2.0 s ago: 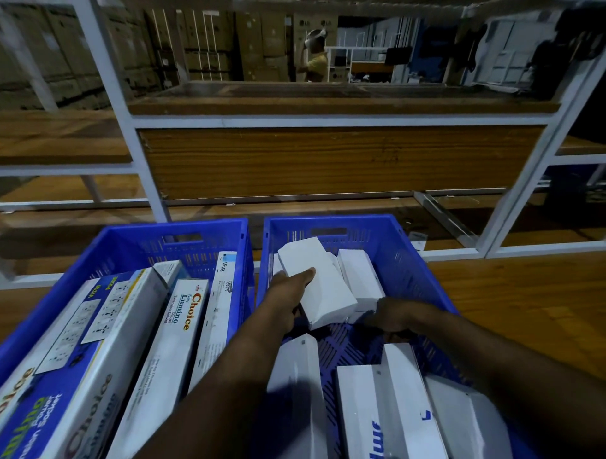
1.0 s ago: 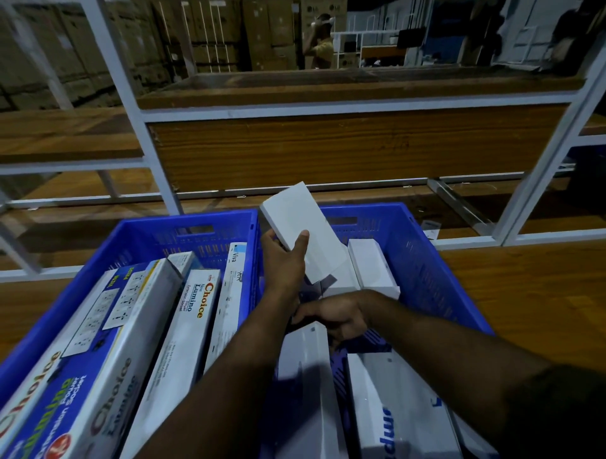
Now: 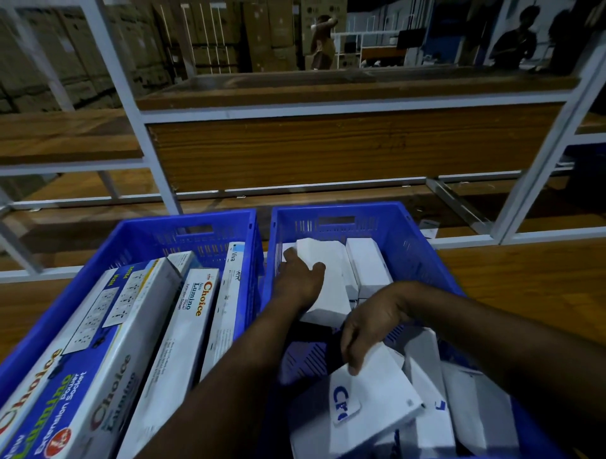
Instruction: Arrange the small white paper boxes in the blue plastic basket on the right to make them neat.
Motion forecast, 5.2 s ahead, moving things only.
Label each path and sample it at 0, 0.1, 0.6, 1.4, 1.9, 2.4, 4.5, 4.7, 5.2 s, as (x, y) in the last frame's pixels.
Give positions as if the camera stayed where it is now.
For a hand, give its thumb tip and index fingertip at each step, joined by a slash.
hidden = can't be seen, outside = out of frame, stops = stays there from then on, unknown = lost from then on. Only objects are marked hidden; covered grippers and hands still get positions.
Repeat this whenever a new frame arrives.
small white paper box: (324, 282) (323, 287) (335, 335) (362, 273) (328, 324) (321, 324) (318, 334) stops
small white paper box: (308, 426) (308, 426) (308, 426) (308, 426) (308, 426) hidden (395, 305) (384, 300) (346, 265)
small white box with blue lettering and sticker: (371, 399) (377, 400) (372, 408) (362, 414) (373, 411) (372, 412) (352, 418) stops
left hand: (325, 261)/(293, 250) (326, 266)/(290, 249) (321, 312)/(284, 282) (340, 273)/(345, 262) (323, 347)/(323, 335) (341, 355)/(334, 328) (370, 364)/(362, 314) (374, 343)/(365, 310) (334, 274)/(332, 274)
right hand: (346, 372)/(351, 373) (351, 376)/(352, 377) (362, 376)/(375, 376) (365, 374)/(356, 367) (366, 368)/(352, 365) (365, 377)/(365, 367) (395, 266)/(378, 259) (385, 260)/(374, 245) (367, 230)/(358, 232)

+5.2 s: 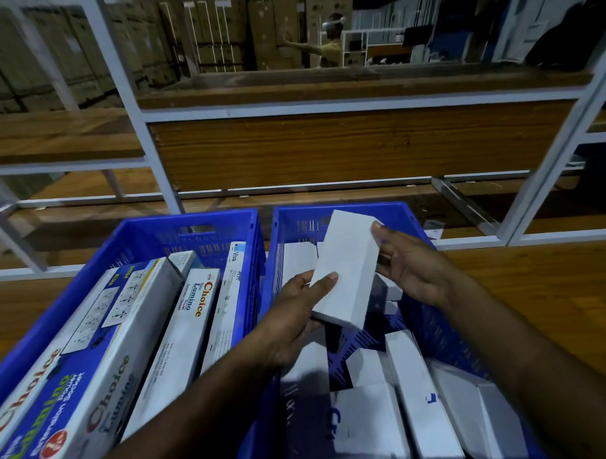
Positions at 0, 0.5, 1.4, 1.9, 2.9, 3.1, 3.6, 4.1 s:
small white paper box: (347, 268) (337, 281) (307, 348) (301, 351) (306, 354) stops
small white box with blue lettering and sticker: (352, 421) (352, 421) (352, 421) (352, 421) (362, 416) (349, 414) (350, 381) (340, 317)
small white box with blue mark: (422, 393) (422, 393) (422, 393) (422, 393) (422, 393) (422, 393) (422, 393) (446, 405)
left hand: (335, 276)/(333, 276) (320, 268)/(306, 257) (321, 288)/(302, 277) (325, 290)/(307, 282) (380, 444)/(361, 399) (362, 448)/(362, 420) (353, 362)/(349, 337) (335, 277)/(331, 270)
right hand: (370, 231)/(360, 233) (339, 284)/(340, 274) (314, 344)/(320, 342) (320, 357)/(333, 358) (363, 354)/(371, 358) (365, 368)/(375, 359) (374, 354)/(374, 348) (394, 360)/(409, 367)

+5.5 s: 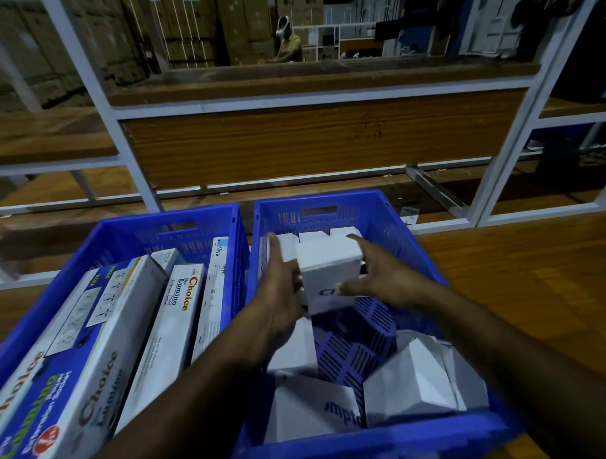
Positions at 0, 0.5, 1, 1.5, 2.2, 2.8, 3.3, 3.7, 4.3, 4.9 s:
small white box with blue lettering and sticker: (330, 273) (327, 274) (349, 293) (346, 328) (328, 335) (328, 334) (327, 326) (330, 332) stops
small white box with blue mark: (410, 383) (410, 383) (410, 383) (410, 383) (410, 383) (410, 383) (410, 383) (401, 386) (400, 395) (359, 283)
left hand: (284, 236)/(324, 263) (310, 258)/(311, 259) (301, 251)/(285, 257) (299, 252)/(287, 258) (302, 255)/(291, 260) (302, 258)/(293, 264) (307, 268)/(298, 278) (324, 268)/(325, 282) (328, 268)/(328, 282) (335, 272)/(326, 286)
right hand: (337, 289)/(331, 251) (362, 258)/(354, 243) (340, 287)/(351, 272) (341, 322)/(351, 310) (352, 349)/(346, 346) (360, 373)/(356, 366) (357, 360)/(354, 360) (364, 357)/(411, 351) (370, 389)/(375, 363) (374, 263)/(373, 261)

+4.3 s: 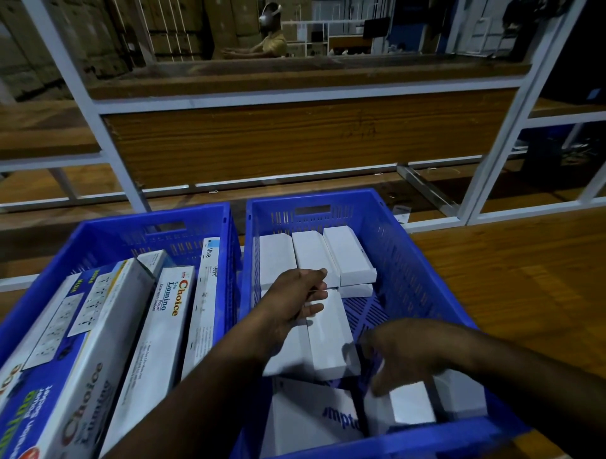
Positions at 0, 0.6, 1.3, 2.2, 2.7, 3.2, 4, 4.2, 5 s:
small white box with blue mark: (400, 397) (356, 285) (334, 277) (324, 277) (330, 321) (333, 327) (338, 330) stops
small white paper box: (459, 390) (459, 390) (459, 390) (459, 390) (459, 390) (459, 390) (447, 377) (445, 379) (395, 274)
left hand: (325, 270)/(325, 284) (332, 274)/(322, 287) (323, 270)/(321, 272) (315, 250)/(320, 267) (333, 308)/(311, 288) (337, 320)/(312, 294) (342, 309)/(328, 296) (341, 308)/(328, 297) (357, 273)/(364, 286)
right hand: (371, 394)/(374, 366) (372, 264)/(370, 261) (341, 285)/(339, 278) (321, 290)/(331, 264) (331, 313)/(334, 308) (338, 331)/(337, 324) (393, 353)/(408, 335) (408, 366)/(395, 327) (373, 269)/(371, 268)

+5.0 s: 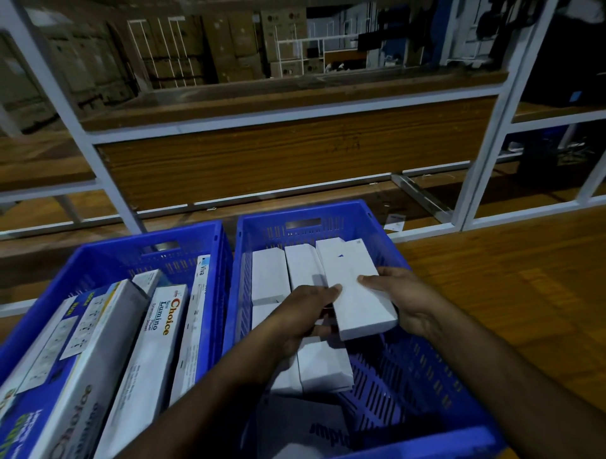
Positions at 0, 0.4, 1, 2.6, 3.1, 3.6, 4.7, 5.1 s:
small white paper box: (358, 289) (342, 272) (346, 270) (365, 346) (363, 345) (373, 383) stops
small white box with blue lettering: (303, 429) (303, 429) (303, 429) (303, 429) (303, 429) (299, 427) (402, 358) (358, 294)
left hand: (341, 286)/(348, 298) (305, 247)/(334, 290) (333, 268)/(335, 265) (327, 277)/(322, 285) (317, 272)/(315, 281) (300, 266)/(304, 274) (328, 285)/(327, 301) (345, 283)/(347, 310)
right hand: (357, 281)/(356, 280) (353, 296)/(347, 262) (370, 265)/(359, 259) (382, 359)/(381, 353) (375, 338)/(374, 326) (267, 417)/(258, 384) (394, 304)/(399, 301) (362, 286)/(378, 257)

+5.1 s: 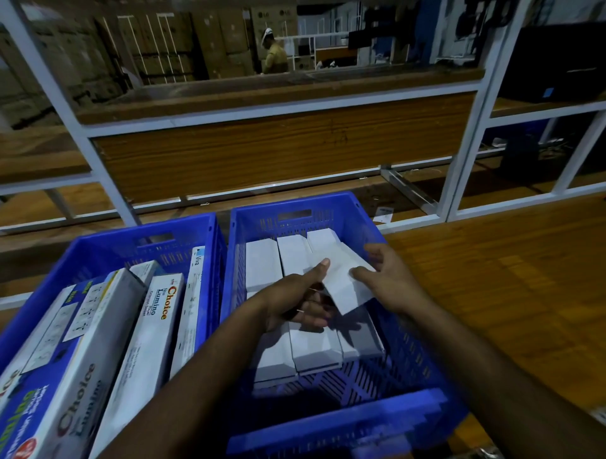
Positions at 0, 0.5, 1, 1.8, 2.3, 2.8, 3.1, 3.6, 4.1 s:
small white box with blue lettering: (345, 275) (323, 255) (320, 265) (347, 312) (342, 306) stops
left hand: (332, 265)/(335, 292) (315, 258)/(327, 262) (309, 247)/(325, 261) (313, 268)/(297, 267) (274, 361)/(293, 294) (286, 338)/(297, 290) (290, 335)/(299, 287) (292, 341)/(297, 288) (320, 357)/(289, 281)
right hand: (348, 268)/(364, 241) (322, 294)/(334, 238) (322, 301)/(335, 246) (363, 315)/(360, 316) (350, 349)/(333, 292) (343, 355)/(316, 288) (321, 368)/(310, 294) (312, 356)/(309, 292) (316, 276)/(333, 255)

